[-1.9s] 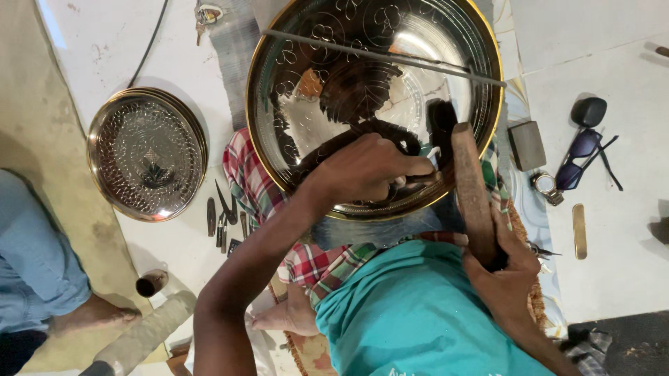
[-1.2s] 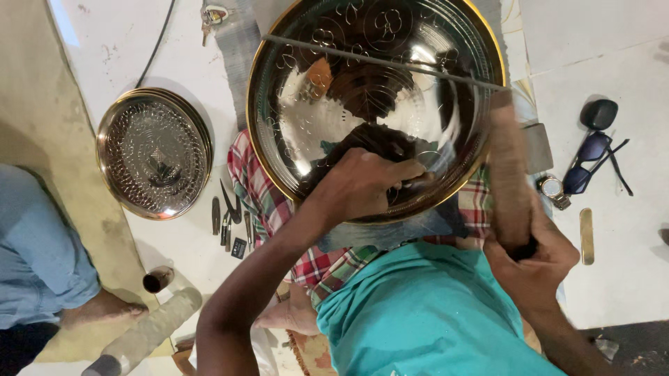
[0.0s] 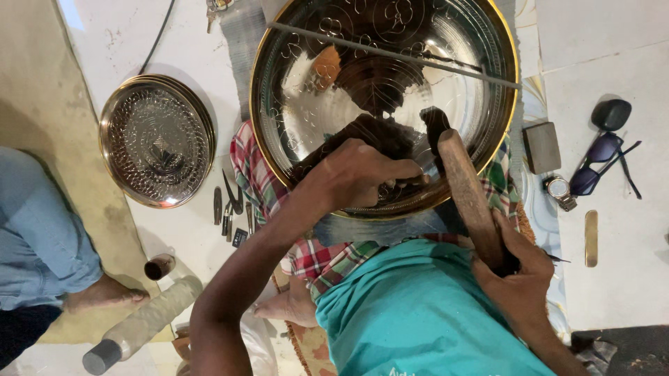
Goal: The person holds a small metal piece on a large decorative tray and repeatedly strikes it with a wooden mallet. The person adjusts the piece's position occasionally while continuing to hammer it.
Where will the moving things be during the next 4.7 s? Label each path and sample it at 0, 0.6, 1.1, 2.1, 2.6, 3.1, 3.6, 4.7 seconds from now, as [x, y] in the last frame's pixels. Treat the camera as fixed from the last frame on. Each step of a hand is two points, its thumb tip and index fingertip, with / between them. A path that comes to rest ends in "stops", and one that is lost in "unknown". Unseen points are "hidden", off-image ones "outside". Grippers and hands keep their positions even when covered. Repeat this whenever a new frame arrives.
wooden mallet stick: [473, 201] [479, 190] [432, 140] [358, 156] [367, 154] [371, 161] [415, 121] [459, 190]
small metal chisel: [413, 181] [404, 176] [378, 172] [366, 194] [367, 192] [369, 195] [350, 180] hidden
left hand: [376, 184]/[422, 174] [383, 192]/[406, 167] [373, 199]/[378, 166] [365, 198]/[359, 183] [366, 190]/[354, 171] [372, 199]/[367, 174] [357, 178]/[350, 164] [383, 177]/[398, 173]
right hand: [477, 258]/[501, 215] [485, 240]/[498, 191] [497, 197]/[463, 138] [480, 187]/[390, 137] [465, 178]/[389, 122] [452, 169]/[365, 132] [469, 189]/[453, 124] [466, 235]/[491, 197]

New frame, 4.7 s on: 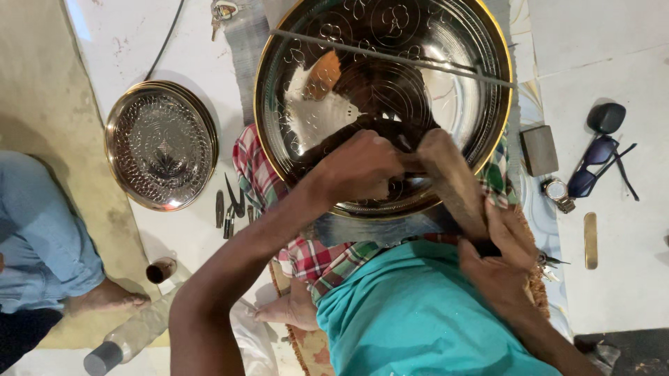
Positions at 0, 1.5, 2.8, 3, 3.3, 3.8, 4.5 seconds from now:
wooden mallet stick: [458, 192] [416, 137] [449, 165] [470, 188] [570, 161] [608, 51] [558, 118]
small metal chisel: hidden [370, 164] [401, 175] [415, 164] [302, 172] [306, 158] [301, 135]
large gold-rimmed engraved tray: [384, 92] [384, 92] [384, 92] [384, 92] [384, 92] [393, 94] [397, 93]
left hand: [384, 180]/[398, 175] [367, 180]/[370, 156] [381, 185]/[412, 160] [387, 175]/[419, 155] [314, 166]/[303, 157] [320, 153]/[307, 146] [319, 136]/[310, 121]
right hand: [466, 237]/[490, 199] [512, 185]/[458, 119] [485, 220]/[486, 163] [482, 247]/[498, 202] [504, 205]/[511, 202] [515, 102]/[548, 92] [488, 168]/[499, 165]

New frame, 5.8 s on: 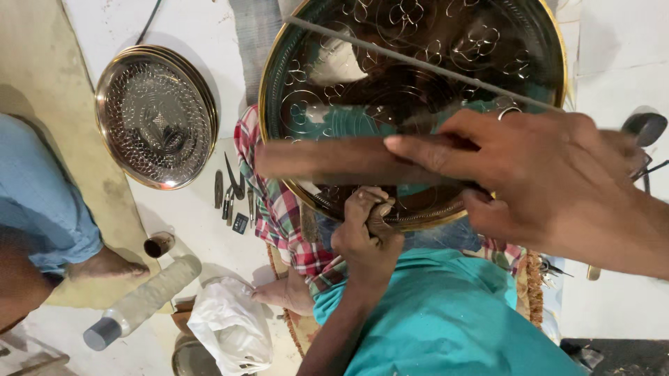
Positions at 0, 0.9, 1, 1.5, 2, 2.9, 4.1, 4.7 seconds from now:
wooden mallet stick: [382, 162] [465, 149] [458, 185] [476, 215] [463, 203] [477, 180] [461, 168] [388, 154]
small metal chisel: [378, 211] [403, 194] [408, 195] [416, 192] [410, 190] [398, 184] [386, 185] [362, 202]
left hand: [383, 213]/[377, 196] [385, 214]/[403, 189] [388, 211]/[406, 190] [389, 205]/[421, 184] [395, 207]/[415, 187] [369, 204]/[398, 172] [367, 204]/[390, 175] [358, 194]/[358, 186]
right hand: [496, 202]/[403, 147] [503, 221]/[488, 145] [512, 234]/[502, 171] [481, 272]/[503, 226] [500, 254]/[524, 204] [485, 247]/[502, 191] [499, 237]/[493, 167] [480, 185]/[407, 134]

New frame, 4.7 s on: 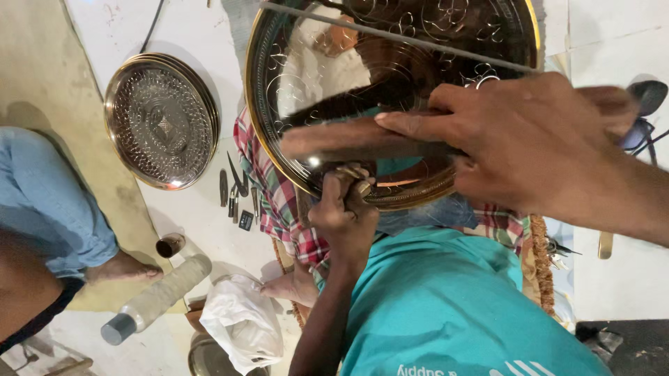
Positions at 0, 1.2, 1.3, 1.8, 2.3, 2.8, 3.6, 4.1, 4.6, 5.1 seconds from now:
wooden mallet stick: [382, 139] [348, 130] [373, 155] [373, 133] [355, 128] [350, 128] [454, 137] [465, 177] [467, 204] [440, 168]
small metal chisel: [361, 189] [367, 188] [368, 189] [366, 182] [370, 186] [371, 181] [395, 170] [408, 168] [396, 171] [383, 174]
left hand: [356, 183]/[355, 174] [366, 191]/[366, 168] [365, 190]/[367, 170] [363, 179]/[364, 164] [364, 180]/[362, 172] [363, 189]/[366, 170] [373, 195]/[394, 158] [370, 189]/[405, 156] [381, 183]/[412, 178] [373, 192]/[395, 156]
right hand: [474, 162]/[399, 118] [455, 164]/[379, 120] [460, 161]/[383, 119] [458, 179]/[402, 110] [457, 174]/[389, 108] [454, 180]/[386, 115] [501, 204]/[493, 135] [481, 236]/[494, 185] [481, 249]/[502, 218] [499, 217]/[497, 153]

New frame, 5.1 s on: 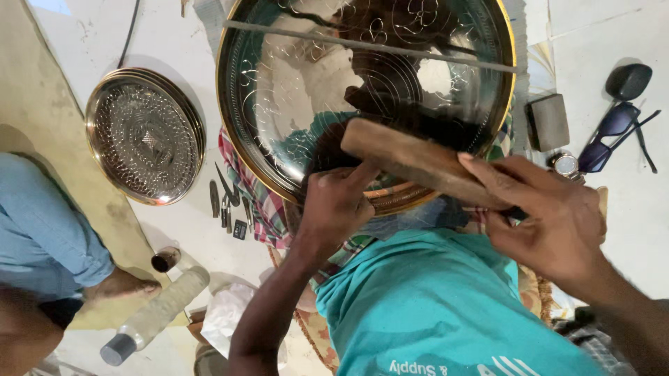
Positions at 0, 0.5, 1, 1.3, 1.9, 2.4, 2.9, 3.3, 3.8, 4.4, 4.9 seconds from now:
wooden mallet stick: [429, 167] [369, 120] [370, 155] [576, 144] [521, 164] [495, 151] [410, 132] [365, 127] [433, 126] [515, 160] [483, 146]
small metal chisel: [372, 176] [360, 180] [366, 190] [230, 193] [246, 196] [368, 145] [372, 159] [372, 161] [396, 157] [426, 152] [374, 140]
large gold-rimmed engraved tray: [366, 71] [366, 71] [366, 71] [366, 71] [382, 74] [373, 72] stops
left hand: [363, 194]/[383, 157] [352, 189]/[357, 165] [357, 190]/[357, 172] [256, 187]/[235, 180] [264, 195]/[240, 186] [363, 153]/[366, 126] [367, 166]/[364, 135] [372, 166]/[368, 141] [373, 172]/[382, 142] [389, 153]/[429, 134] [362, 158]/[371, 130]
right hand: [490, 212]/[483, 149] [471, 180]/[412, 116] [468, 178]/[397, 126] [481, 209]/[498, 168] [470, 237]/[479, 199] [477, 222]/[485, 203] [484, 192]/[465, 125] [484, 179]/[416, 119] [516, 174]/[480, 117] [493, 212]/[520, 170] [484, 206]/[504, 157]

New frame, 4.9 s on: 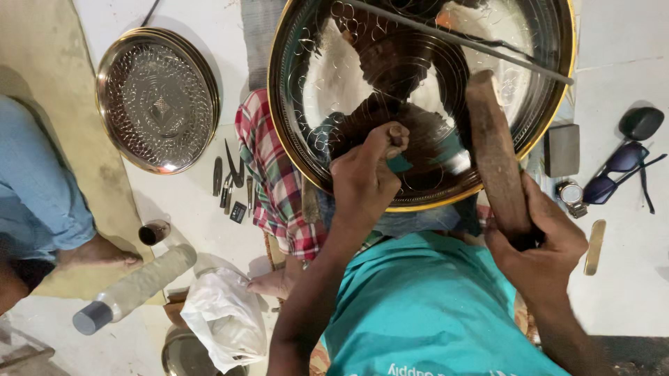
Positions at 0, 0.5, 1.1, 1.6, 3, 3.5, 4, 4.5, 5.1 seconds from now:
wooden mallet stick: [500, 162] [454, 134] [423, 132] [411, 145] [498, 118] [409, 123] [416, 126] [459, 105] [456, 148]
small metal chisel: [396, 139] hidden hidden hidden [403, 140] [376, 161] [380, 156] [380, 156] hidden
left hand: [380, 156]/[396, 128] [382, 161]/[391, 133] [385, 165]/[383, 137] [390, 170]/[389, 148] [378, 167]/[396, 130] [365, 170]/[366, 142] [366, 160]/[368, 128] [368, 160]/[378, 135] [379, 168]/[392, 140]
right hand: [492, 221]/[519, 176] [535, 186]/[501, 120] [524, 166]/[444, 108] [523, 176]/[442, 124] [530, 182]/[545, 111] [532, 157]/[449, 108] [521, 171]/[461, 108] [524, 200]/[518, 115] [529, 207]/[513, 142]

